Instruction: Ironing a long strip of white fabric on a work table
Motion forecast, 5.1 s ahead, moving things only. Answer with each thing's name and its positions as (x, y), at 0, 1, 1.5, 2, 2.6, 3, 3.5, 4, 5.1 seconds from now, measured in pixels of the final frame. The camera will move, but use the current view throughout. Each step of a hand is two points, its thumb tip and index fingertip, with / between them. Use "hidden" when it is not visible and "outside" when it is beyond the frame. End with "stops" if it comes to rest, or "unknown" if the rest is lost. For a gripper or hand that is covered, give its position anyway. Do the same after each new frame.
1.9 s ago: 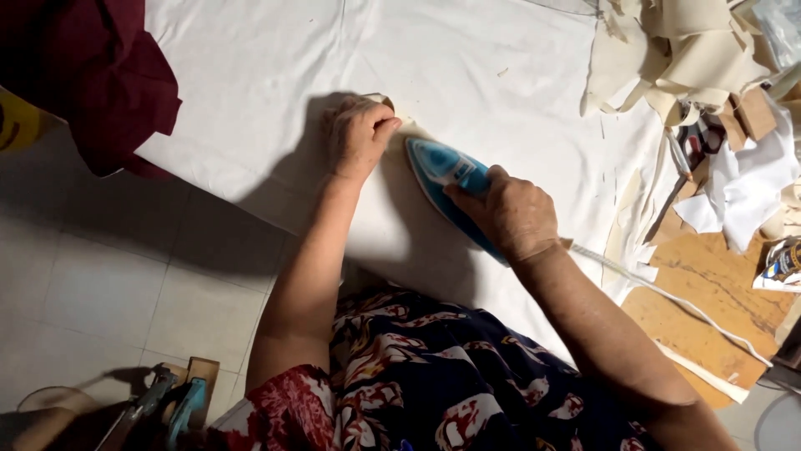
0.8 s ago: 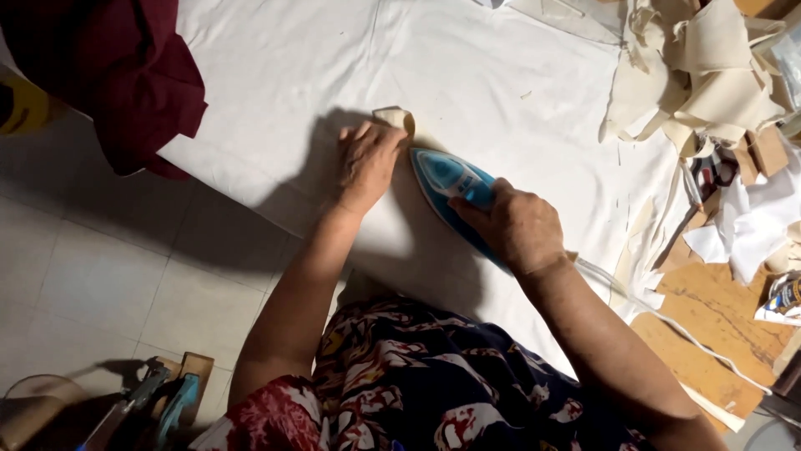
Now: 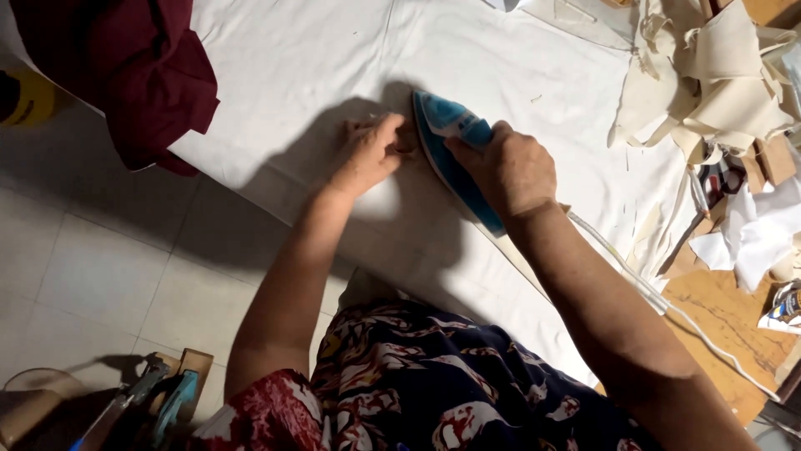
blue and white steam iron: (458, 155) (456, 161) (427, 155) (414, 159) (431, 174) (435, 180) (406, 137) (505, 244) (467, 191)
long off-white fabric strip: (511, 254) (511, 254) (511, 254) (511, 254) (511, 254) (511, 254) (511, 254) (511, 254) (412, 128)
left hand: (399, 157)/(406, 120) (387, 173)/(399, 156) (363, 174)/(365, 165) (370, 185)/(371, 181) (374, 218)/(376, 215) (390, 240)/(392, 240) (384, 245)/(387, 244) (394, 220)/(390, 208) (401, 154)/(393, 148)
right hand: (455, 143)/(493, 149) (454, 146)/(491, 159) (422, 148)/(463, 153) (404, 158)/(447, 155) (422, 163)/(459, 160) (432, 173)/(464, 168) (384, 112)/(434, 108) (505, 245)/(543, 246) (463, 194)/(500, 194)

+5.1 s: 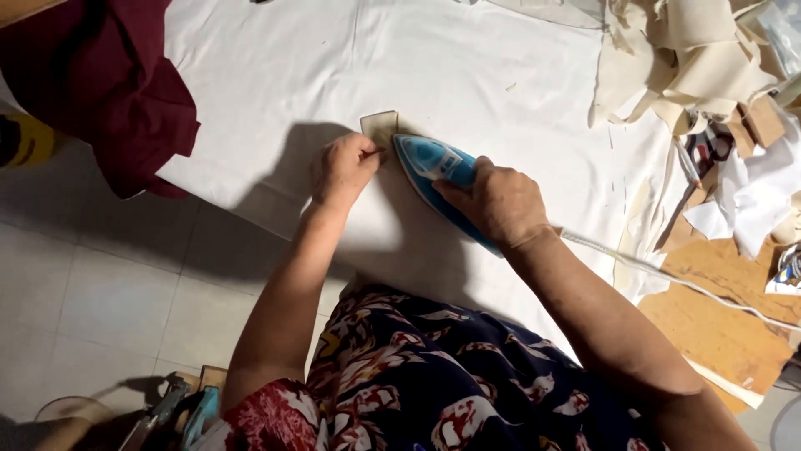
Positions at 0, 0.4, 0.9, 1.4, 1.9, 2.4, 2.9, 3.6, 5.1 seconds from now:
blue and white steam iron: (448, 185) (394, 147) (378, 149) (530, 268) (511, 248) (511, 251) (645, 312) (499, 252) (576, 186)
long off-white fabric strip: (382, 130) (402, 177) (439, 262) (439, 262) (439, 262) (434, 200) (443, 145) (360, 158) (345, 169)
left hand: (382, 156)/(374, 151) (322, 177)/(312, 180) (317, 202)/(311, 206) (385, 185)/(360, 171) (400, 182)/(381, 179) (420, 166)/(406, 180) (264, 8)/(254, 8) (296, 87)/(230, 53) (521, 318)/(521, 310)
right hand: (443, 189)/(481, 185) (385, 147)/(427, 140) (364, 138)/(407, 131) (527, 277)/(568, 271) (506, 252)/(539, 247) (499, 240)/(534, 235) (644, 322)/(674, 328) (488, 273)/(527, 270) (561, 246)/(573, 219)

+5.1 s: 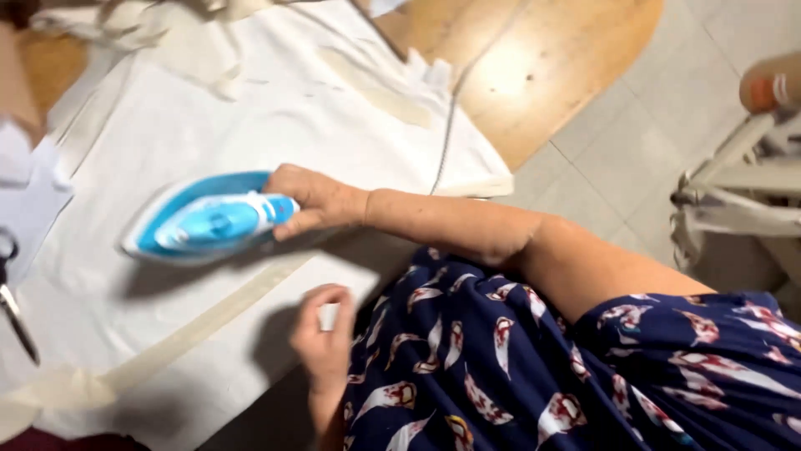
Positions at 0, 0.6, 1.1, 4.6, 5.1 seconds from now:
blue and white steam iron: (206, 219) (272, 190) stops
left hand: (342, 297)/(333, 294) (516, 202)/(507, 191) (585, 124)/(578, 114) outside outside
right hand: (278, 239)/(267, 207) (488, 120)/(463, 82) outside outside unknown

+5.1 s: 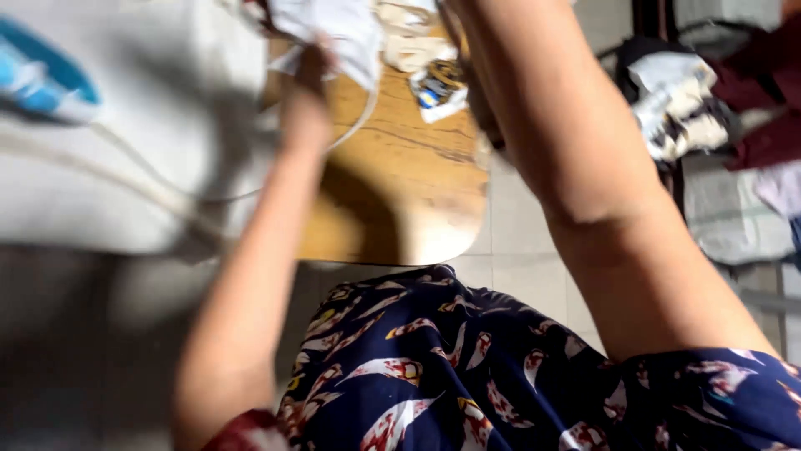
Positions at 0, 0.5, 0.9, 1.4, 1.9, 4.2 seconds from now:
blue and white steam iron: (40, 75) (40, 75) (40, 75) (40, 75) (40, 75) outside
long off-white fabric strip: (106, 175) (106, 175) (106, 175) (89, 158) (110, 188) (34, 146)
left hand: (320, 74)/(330, 62) (399, 204)/(385, 186) (138, 228)/(138, 221) outside outside outside

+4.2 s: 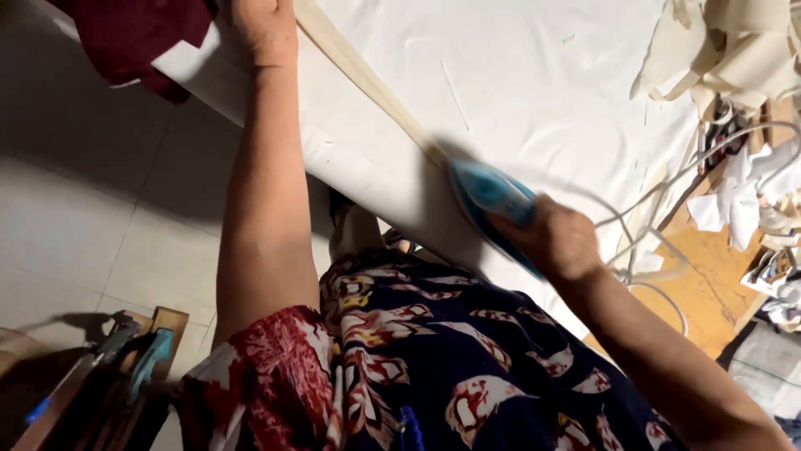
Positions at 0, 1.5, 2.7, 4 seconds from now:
blue and white steam iron: (501, 215) (366, 74) (365, 72) (583, 122)
long off-white fabric strip: (382, 98) (470, 194) (465, 194) (451, 148)
left hand: outside/(269, 6) outside outside (371, 13)/(363, 26)
right hand: (493, 220)/(535, 222) (347, 65)/(406, 73) (347, 69)/(400, 73) (509, 255)/(511, 216)

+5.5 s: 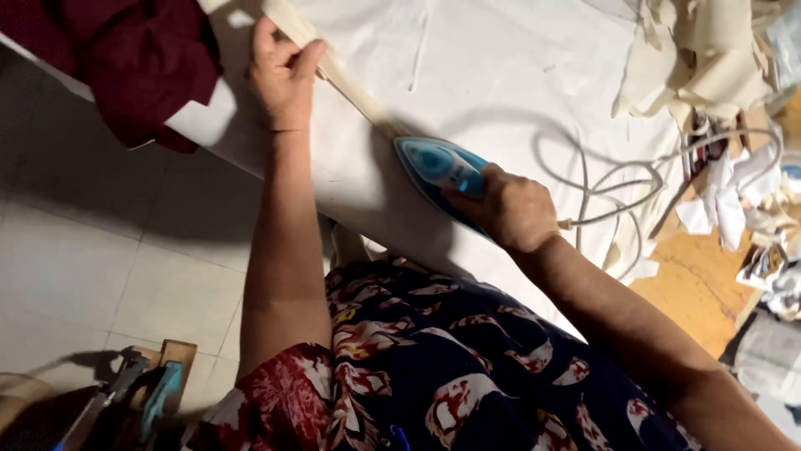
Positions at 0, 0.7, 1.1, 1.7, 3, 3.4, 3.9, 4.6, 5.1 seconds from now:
blue and white steam iron: (453, 179) (513, 247) (421, 153) (528, 253) (574, 164) (518, 257) (460, 197) (535, 281) (507, 238)
long off-white fabric strip: (363, 103) (393, 129) (344, 85) (401, 135) (440, 175) (440, 171) (377, 119) (422, 162) (420, 156)
left hand: (321, 46)/(307, 43) (318, 43)/(295, 33) (318, 43)/(291, 22) (320, 41)/(302, 47) (413, 134)/(402, 114) (414, 133)/(404, 114) (366, 126)/(346, 82) (412, 149)/(415, 124) (416, 136)/(413, 124)
right hand: (446, 196)/(485, 187) (508, 256)/(536, 258) (415, 159)/(461, 155) (528, 258)/(560, 259) (566, 171)/(607, 168) (524, 269)/(537, 247) (457, 209)/(476, 185) (532, 294)/(540, 266) (497, 252)/(507, 222)

